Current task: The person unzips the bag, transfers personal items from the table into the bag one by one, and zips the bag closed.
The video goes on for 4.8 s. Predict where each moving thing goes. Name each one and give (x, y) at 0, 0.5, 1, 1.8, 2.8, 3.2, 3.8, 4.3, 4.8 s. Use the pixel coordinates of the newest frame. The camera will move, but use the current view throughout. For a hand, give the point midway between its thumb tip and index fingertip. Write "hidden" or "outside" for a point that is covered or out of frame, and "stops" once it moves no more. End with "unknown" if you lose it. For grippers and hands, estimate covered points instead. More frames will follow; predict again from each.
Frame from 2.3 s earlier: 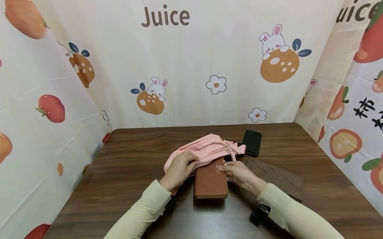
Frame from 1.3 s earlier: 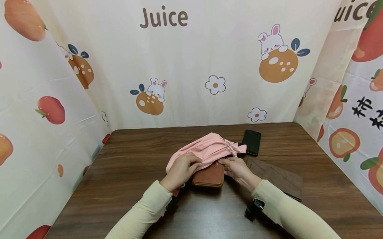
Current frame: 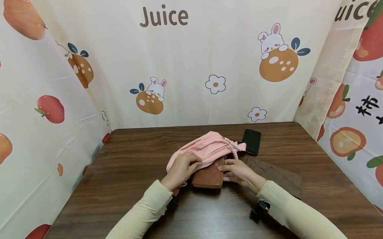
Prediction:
reddish-brown leather zip wallet: (208, 174) (207, 172) (207, 171) (205, 169) (203, 167) (201, 167) stops
left hand: (203, 164) (204, 165) (204, 165) (196, 165) (199, 164) (200, 163) (199, 162) (191, 166) (186, 172)
right hand: (218, 168) (219, 165) (217, 163) (215, 162) (212, 160) (210, 159) (209, 164) stops

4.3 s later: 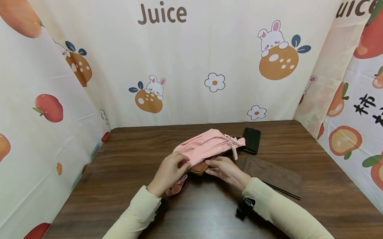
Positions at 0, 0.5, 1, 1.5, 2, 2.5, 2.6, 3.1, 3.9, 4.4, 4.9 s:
left hand: (190, 165) (185, 171) (183, 171) (185, 172) (188, 173) (190, 172) (190, 171) (193, 169) (191, 170) (185, 177) (185, 174)
right hand: (208, 162) (207, 162) (206, 162) (205, 161) (200, 160) (199, 159) (199, 159) (197, 164) (195, 163) (196, 166) (196, 171)

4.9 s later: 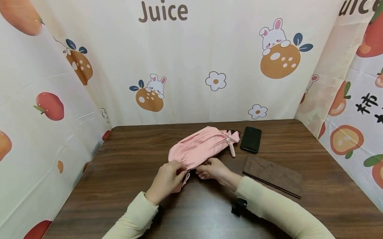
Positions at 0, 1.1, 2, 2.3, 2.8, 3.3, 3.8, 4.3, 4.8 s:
left hand: (185, 173) (185, 172) (183, 171) (182, 170) (181, 170) (177, 169) stops
right hand: (197, 170) (190, 178) (203, 169) (207, 167) (212, 162) (221, 159) stops

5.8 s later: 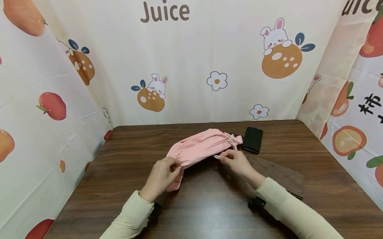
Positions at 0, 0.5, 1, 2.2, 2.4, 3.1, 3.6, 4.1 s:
pink fabric waist bag: (202, 147) (202, 145) (202, 145) (201, 146) (201, 146) (200, 154) stops
left hand: (179, 169) (179, 169) (176, 168) (176, 168) (176, 169) (175, 178) (176, 182) (181, 178)
right hand: (220, 159) (223, 155) (229, 149) (237, 146) (240, 146) (238, 158) stops

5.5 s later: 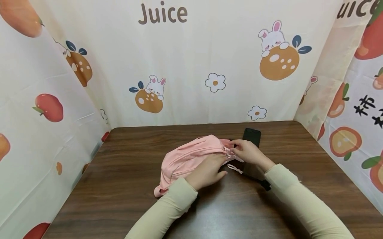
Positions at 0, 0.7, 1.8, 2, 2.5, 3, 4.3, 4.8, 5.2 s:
left hand: (229, 166) (232, 162) (233, 164) (233, 165) (234, 163) (231, 161) (218, 160) (216, 162) (212, 164)
right hand: (231, 148) (231, 149) (231, 151) (231, 151) (231, 152) (231, 152) (227, 154) (228, 157) (229, 158)

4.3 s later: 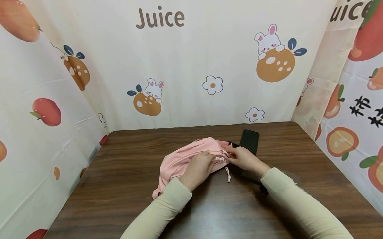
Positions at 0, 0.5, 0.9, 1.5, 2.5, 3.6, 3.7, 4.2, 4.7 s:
left hand: (216, 161) (214, 164) (210, 166) (199, 170) (187, 175) (186, 175) (186, 175) (184, 176) (173, 178)

